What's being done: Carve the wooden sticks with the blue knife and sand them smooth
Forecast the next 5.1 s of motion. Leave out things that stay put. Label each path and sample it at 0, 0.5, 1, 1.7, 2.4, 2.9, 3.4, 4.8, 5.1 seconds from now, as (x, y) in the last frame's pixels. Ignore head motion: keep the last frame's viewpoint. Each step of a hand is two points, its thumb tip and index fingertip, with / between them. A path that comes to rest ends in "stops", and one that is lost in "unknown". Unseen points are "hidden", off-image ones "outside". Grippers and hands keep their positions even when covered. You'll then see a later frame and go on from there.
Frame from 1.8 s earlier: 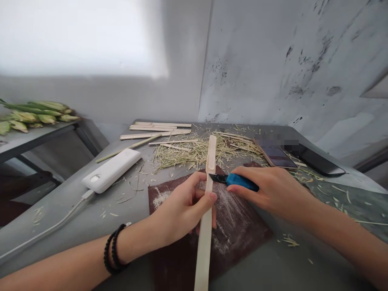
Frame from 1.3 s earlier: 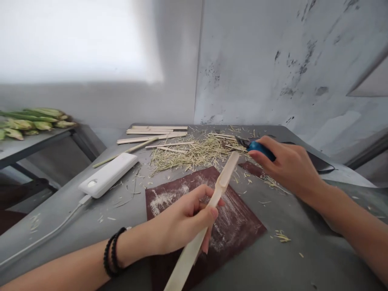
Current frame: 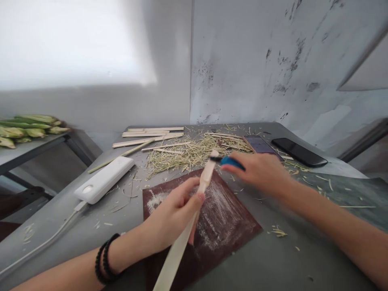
flat pale wooden stick: (189, 221) (193, 220) (193, 222) (198, 222) (200, 219) (201, 220) (201, 218) (190, 189) (193, 189)
blue utility knife: (232, 163) (228, 173) (237, 162) (237, 158) (244, 156) (242, 154) (251, 150) (235, 172) (232, 166)
left hand: (208, 190)/(210, 185) (206, 192)/(210, 188) (210, 196)/(213, 193) (213, 202)/(216, 198) (214, 201)/(215, 196) (215, 201)/(216, 197) (214, 202)/(215, 197) (181, 165)/(180, 160) (187, 168)/(185, 157)
right hand: (228, 167)/(237, 163) (220, 176)/(227, 173) (230, 163)/(238, 161) (232, 160)/(243, 159) (235, 159)/(243, 158) (234, 159)/(245, 159) (240, 154)/(248, 152) (228, 178)/(230, 171) (226, 169)/(224, 168)

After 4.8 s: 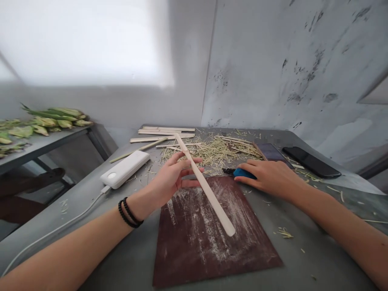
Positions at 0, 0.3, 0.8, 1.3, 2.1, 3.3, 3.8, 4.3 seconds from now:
flat pale wooden stick: (202, 182) (206, 182) (173, 150) (217, 198) (206, 188) (209, 193) (203, 189) (210, 192)
blue utility knife: (244, 173) (242, 166) (246, 169) (253, 165) (241, 168) (274, 145) (233, 181) (282, 136)
left hand: (196, 160)/(194, 156) (202, 162)/(199, 153) (201, 162)/(198, 158) (216, 178)/(225, 182) (211, 178)/(214, 194) (215, 185)/(216, 198) (209, 177)/(212, 190) (213, 183)/(216, 198)
right hand: (237, 177)/(239, 172) (236, 169)/(234, 168) (233, 173)/(228, 165) (239, 167)/(231, 157) (232, 174)/(238, 169) (262, 149)/(270, 147) (226, 189)/(234, 181) (261, 145)/(268, 144)

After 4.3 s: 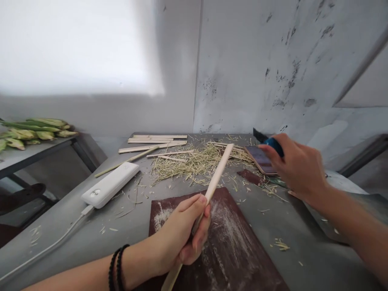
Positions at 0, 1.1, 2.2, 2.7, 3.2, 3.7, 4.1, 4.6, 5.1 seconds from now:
flat pale wooden stick: (203, 209) (203, 206) (206, 206) (188, 185) (177, 150) (159, 146) (170, 152) (196, 220) (210, 225)
blue utility knife: (272, 144) (250, 163) (245, 170) (244, 172) (239, 182) (245, 179) (268, 189) (299, 166) (244, 177)
left hand: (206, 198)/(210, 215) (208, 199)/(213, 214) (214, 204)/(213, 218) (196, 172)/(200, 179) (188, 134)/(182, 125) (132, 104)/(132, 99) (130, 111)/(127, 110) (189, 144)/(200, 154) (232, 188)/(225, 197)
right hand: (252, 154)/(259, 152) (242, 168)/(249, 165) (235, 178)/(243, 174) (235, 175)/(241, 172) (229, 184)/(233, 179) (230, 183)/(231, 174) (238, 190)/(231, 185) (260, 168)/(254, 168) (235, 179)/(230, 170)

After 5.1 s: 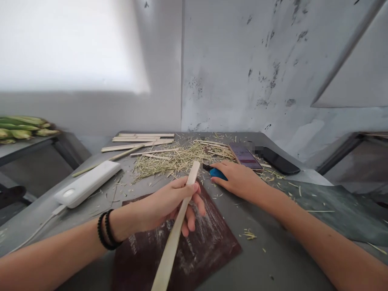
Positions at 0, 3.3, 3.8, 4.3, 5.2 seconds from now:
flat pale wooden stick: (179, 220) (197, 213) (204, 215) (219, 237) outside
blue utility knife: (218, 174) (232, 182) stops
dark red sandpaper sheet: (175, 241) (175, 241) (175, 241) (175, 241) outside
right hand: (213, 176)/(211, 168) (189, 210)/(178, 197) (189, 221)/(177, 198) (190, 208)/(185, 194) (231, 289)/(216, 260)

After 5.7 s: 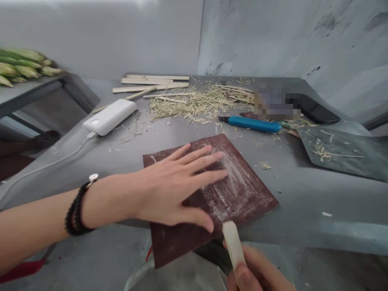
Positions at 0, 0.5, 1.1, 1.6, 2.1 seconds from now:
flat pale wooden stick: (247, 246) (228, 246) (231, 237) (228, 224) (234, 240)
left hand: (213, 224)/(230, 173) (206, 235)/(231, 191) (211, 225)/(231, 181) (207, 224)/(226, 175) (209, 222)/(226, 174)

